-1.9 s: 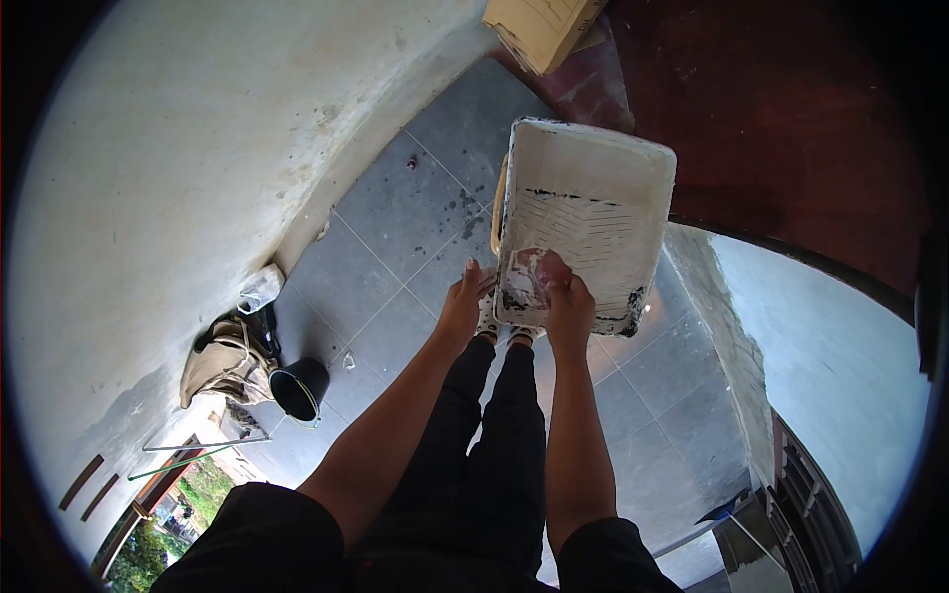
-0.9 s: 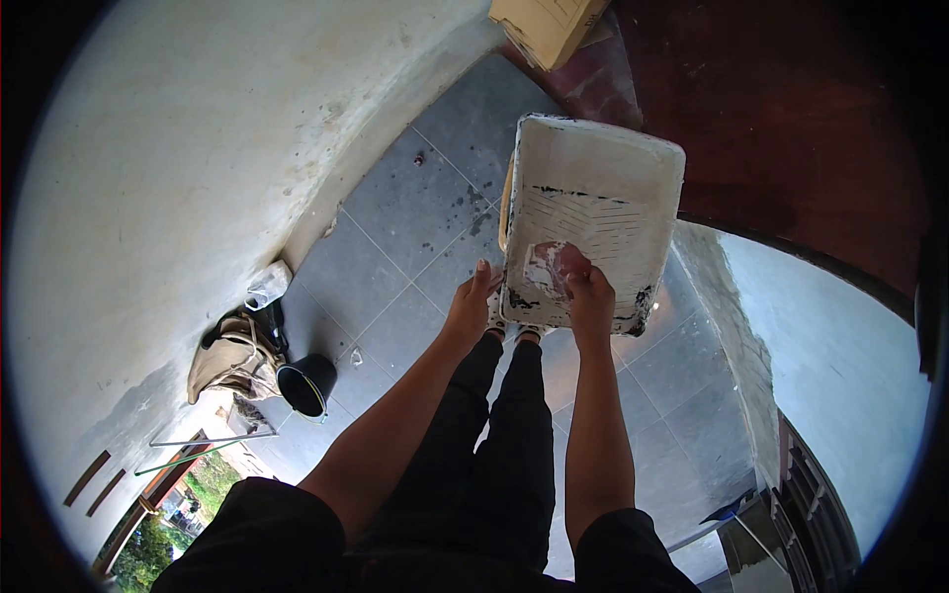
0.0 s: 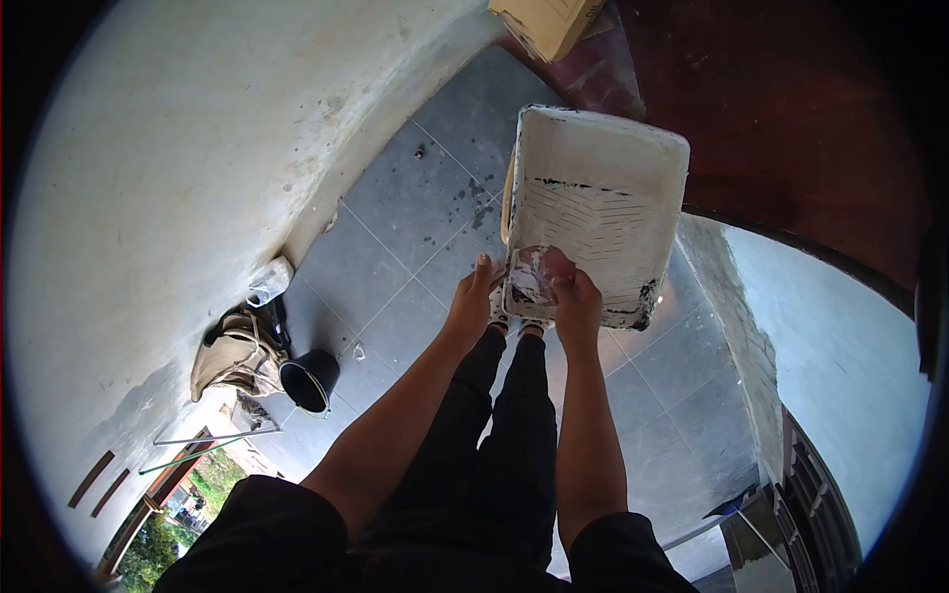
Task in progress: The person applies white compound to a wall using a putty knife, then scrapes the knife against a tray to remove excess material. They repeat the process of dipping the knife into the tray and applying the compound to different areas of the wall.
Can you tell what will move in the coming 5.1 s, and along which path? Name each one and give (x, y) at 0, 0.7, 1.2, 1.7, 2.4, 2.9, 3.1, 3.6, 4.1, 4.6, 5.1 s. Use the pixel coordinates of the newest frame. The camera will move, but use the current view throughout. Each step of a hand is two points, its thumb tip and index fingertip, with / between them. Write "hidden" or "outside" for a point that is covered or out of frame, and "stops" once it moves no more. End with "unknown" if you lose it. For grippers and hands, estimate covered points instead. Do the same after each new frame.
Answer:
red plastic putty scraper smeared with white compound: (541, 274) (539, 282) (583, 311) (845, 527) hidden hidden hidden hidden hidden hidden hidden
right hand: (560, 278)/(561, 279) (555, 284)/(557, 294) (609, 322)/(601, 300) (822, 557)/(859, 520) unknown

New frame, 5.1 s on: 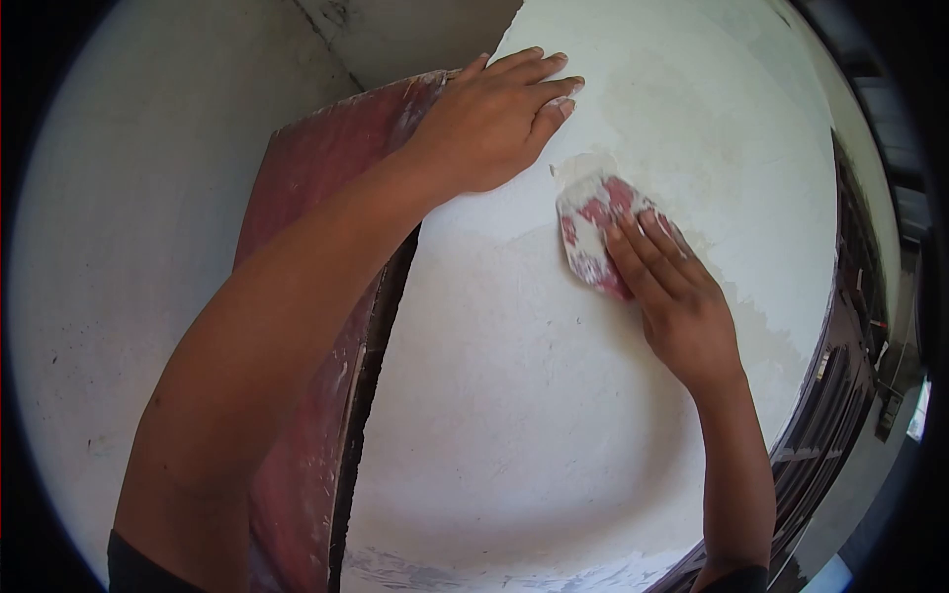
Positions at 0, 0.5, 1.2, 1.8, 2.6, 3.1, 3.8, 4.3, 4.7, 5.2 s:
red plastic putty scraper smeared with white compound: (608, 234) (610, 240) (625, 197) (615, 226) (610, 194) (597, 211) (661, 246) (656, 248) (684, 190) (701, 208)
right hand: (644, 281)/(616, 230) (646, 280)/(617, 236) (661, 246)/(635, 196) (651, 269)/(624, 224) (649, 243)/(622, 191) (639, 256)/(609, 209) (699, 274)/(673, 232) (693, 284)/(667, 243) (716, 187)/(712, 178) (727, 206)/(726, 201)

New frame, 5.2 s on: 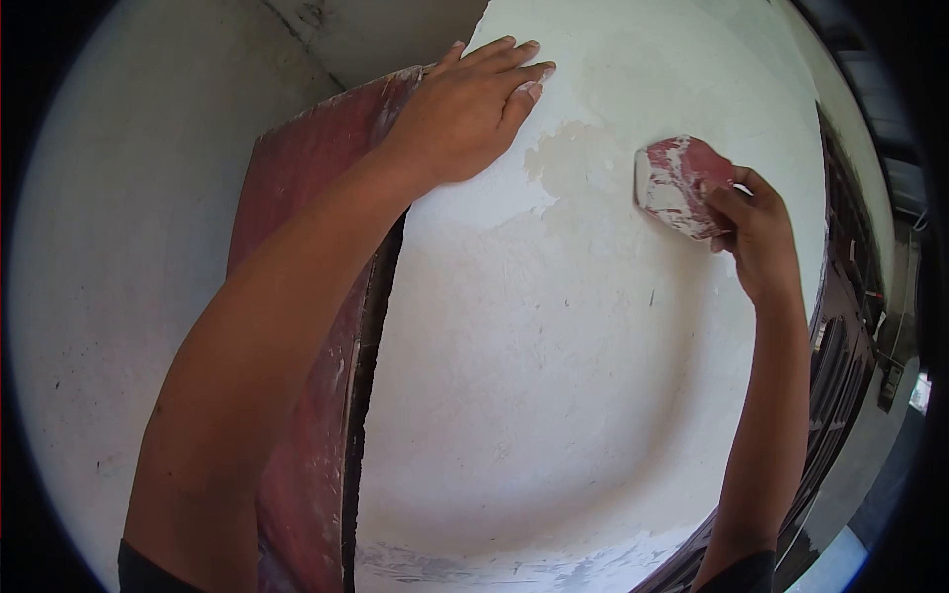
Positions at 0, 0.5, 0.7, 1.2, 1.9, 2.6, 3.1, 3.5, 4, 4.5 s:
red plastic putty scraper smeared with white compound: (684, 185) (623, 177) (617, 188) (660, 147) (634, 179) (617, 210) (572, 233) (527, 319) (544, 393) (453, 581)
right hand: (709, 181)/(709, 176) (658, 221)/(631, 175) (634, 237)/(629, 197) (688, 201)/(677, 143) (642, 235)/(645, 187) (650, 271)/(646, 207) (592, 288)/(604, 231) (531, 371)/(541, 329) (541, 441)/(545, 406) outside/(466, 580)

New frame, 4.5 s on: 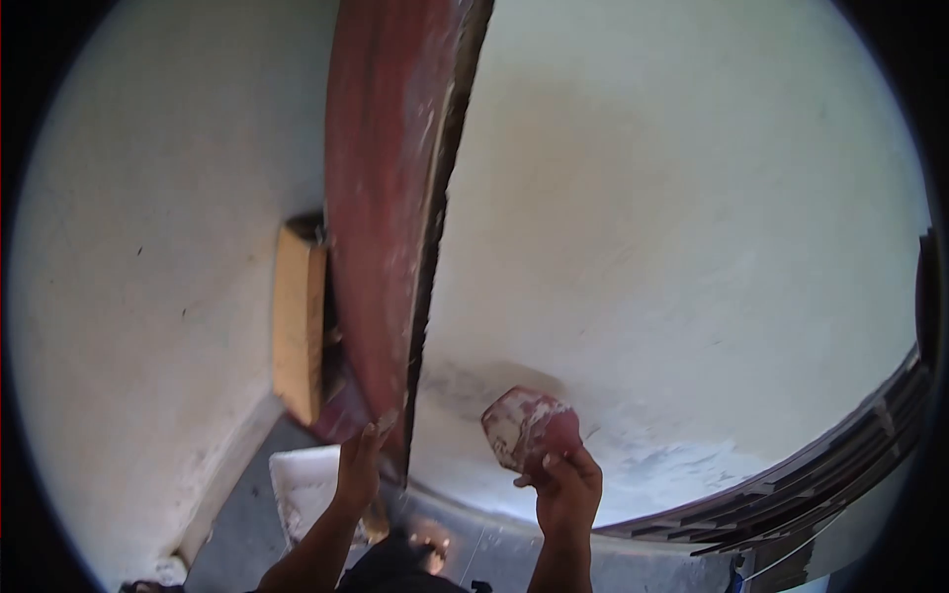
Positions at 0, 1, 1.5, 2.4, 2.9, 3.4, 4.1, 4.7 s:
red plastic putty scraper smeared with white compound: (531, 431) (301, 530) (304, 528) (298, 514) (296, 507) (296, 502) (295, 492) (295, 491)
left hand: (368, 426)/(385, 414) (228, 518)/(237, 522) (268, 513)/(283, 527) (268, 508)/(287, 523) (267, 504)/(285, 515) stops
right hand: (550, 458)/(545, 434) (307, 533)/(314, 532) (312, 530)/(316, 532) (306, 513)/(308, 517) (301, 506)/(304, 508) (304, 500)/(306, 504) (302, 489)/(304, 493) (301, 488)/(304, 492)

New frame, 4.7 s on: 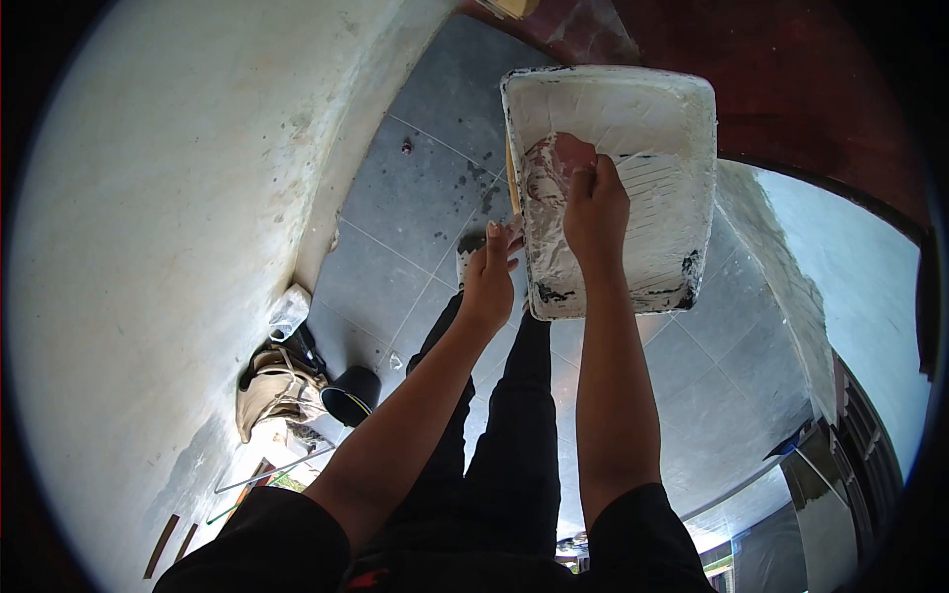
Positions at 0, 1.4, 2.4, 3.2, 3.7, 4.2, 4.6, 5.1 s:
red plastic putty scraper smeared with white compound: (558, 169) (561, 268) (565, 308) (560, 259) (618, 340) (779, 577) hidden hidden
left hand: (491, 221)/(516, 222) (472, 237)/(523, 251) (461, 218)/(521, 244) (475, 228)/(524, 247) (412, 271)/(469, 284) (635, 294)/(619, 289) unknown
right hand: (580, 165)/(579, 170) (583, 275)/(585, 267) (572, 333)/(578, 321) (583, 269)/(581, 265) (643, 370)/(637, 335) (770, 591)/(795, 562) unknown

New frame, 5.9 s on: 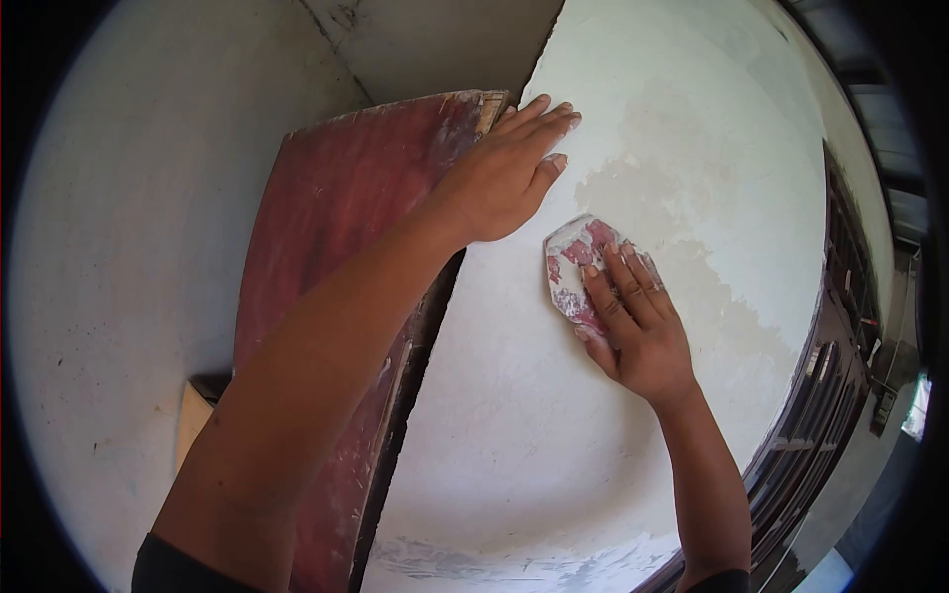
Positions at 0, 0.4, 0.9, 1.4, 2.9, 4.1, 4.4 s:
red plastic putty scraper smeared with white compound: (592, 273) (589, 262) (602, 283) (612, 278) (614, 267) (612, 273) (614, 290)
right hand: (590, 334)/(587, 271) (586, 319)/(585, 257) (598, 335)/(599, 281) (609, 334)/(608, 280) (620, 320)/(618, 267) (617, 331)/(617, 274) (615, 340)/(614, 288)

